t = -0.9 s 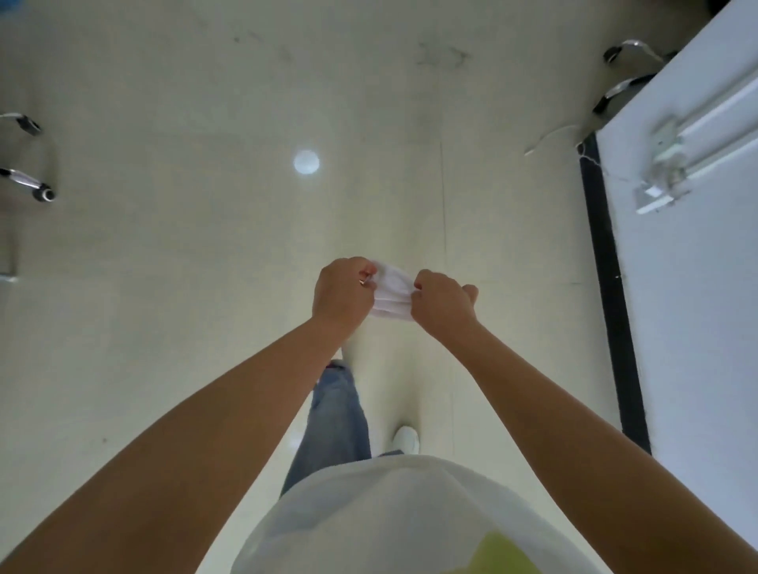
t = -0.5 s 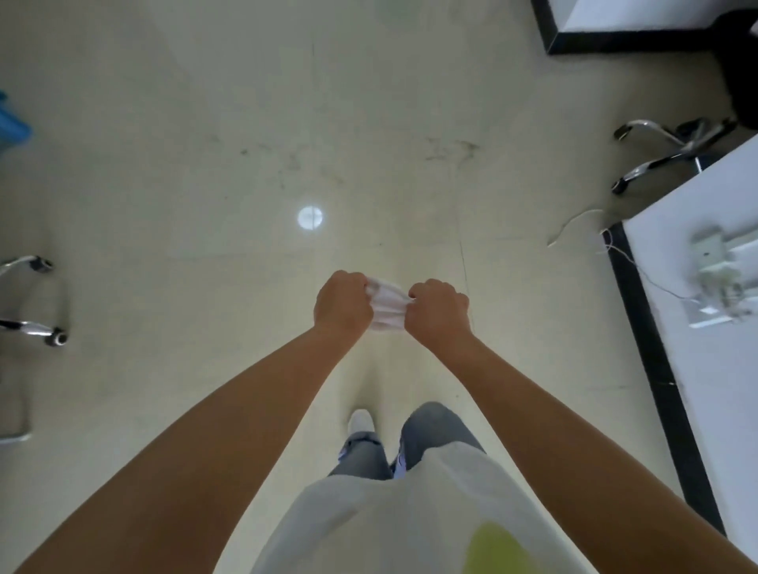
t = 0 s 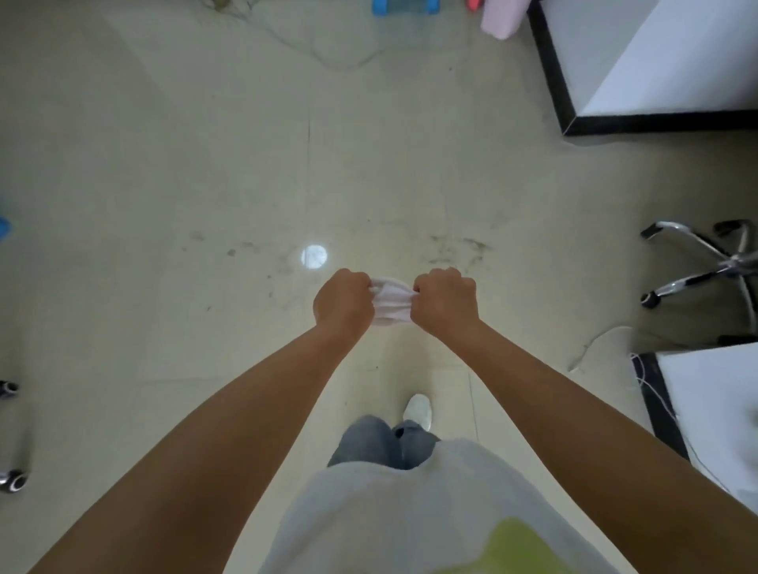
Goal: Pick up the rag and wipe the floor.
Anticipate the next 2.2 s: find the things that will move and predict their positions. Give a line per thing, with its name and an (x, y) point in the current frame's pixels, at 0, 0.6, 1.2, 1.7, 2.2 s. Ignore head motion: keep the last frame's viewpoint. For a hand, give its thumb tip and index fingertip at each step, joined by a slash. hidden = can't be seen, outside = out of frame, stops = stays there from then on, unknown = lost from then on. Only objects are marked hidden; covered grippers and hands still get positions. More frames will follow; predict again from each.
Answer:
white rag: (392, 302) outside outside outside outside
left hand: (355, 290)/(363, 290) outside outside outside outside
right hand: (425, 294)/(421, 292) outside outside outside outside

